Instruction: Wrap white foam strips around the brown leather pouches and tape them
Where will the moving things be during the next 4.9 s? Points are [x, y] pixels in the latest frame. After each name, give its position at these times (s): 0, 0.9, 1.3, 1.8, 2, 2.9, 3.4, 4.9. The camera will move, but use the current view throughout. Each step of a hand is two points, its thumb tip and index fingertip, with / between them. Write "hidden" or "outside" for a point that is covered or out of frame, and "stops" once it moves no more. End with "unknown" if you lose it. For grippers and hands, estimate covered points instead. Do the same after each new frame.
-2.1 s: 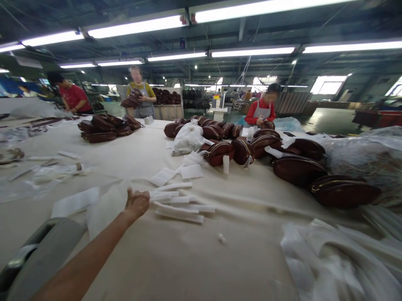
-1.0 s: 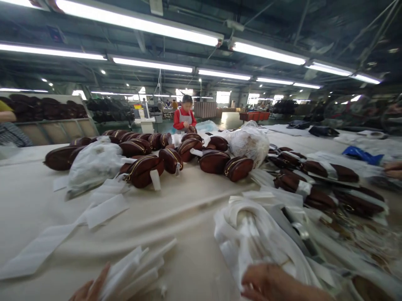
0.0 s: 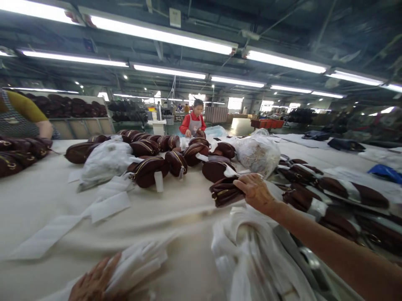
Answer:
brown oval leather pouch: [229, 191] outside outside outside outside outside outside outside
bunch of short white foam sticks: [138, 263] outside stops
left hand: [116, 294]/[120, 257] outside outside outside outside unknown

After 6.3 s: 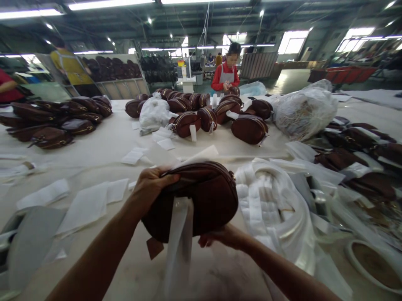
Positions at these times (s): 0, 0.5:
brown oval leather pouch: [193, 201] [197, 224]
white foam wrapping strip: [180, 242] [184, 231]
left hand: [184, 178]/[183, 175] [199, 203]/[196, 204]

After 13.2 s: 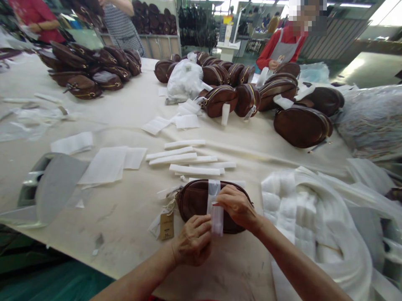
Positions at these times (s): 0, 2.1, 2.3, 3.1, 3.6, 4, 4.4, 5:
brown oval leather pouch: [212, 206] hidden hidden [204, 198] [210, 203] [216, 208] stops
piece of clear tape: hidden hidden outside outside [243, 225] [212, 189] stops
right hand: [215, 202]/[215, 207] outside outside outside [249, 227]/[253, 238] [217, 191]/[218, 196] [214, 194]/[211, 183] [211, 180]/[215, 183]

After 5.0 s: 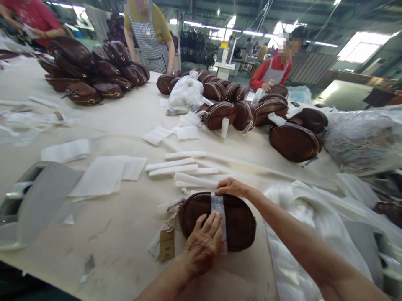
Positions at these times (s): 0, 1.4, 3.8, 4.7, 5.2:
brown oval leather pouch: [217, 221] [210, 219] [222, 232] stops
white foam wrapping strip: [219, 217] [216, 222] hidden [222, 235] [222, 235]
left hand: [222, 238]/[224, 223] [194, 219]/[182, 208] unknown
right hand: [214, 193]/[217, 195] [229, 197]/[229, 191] unknown

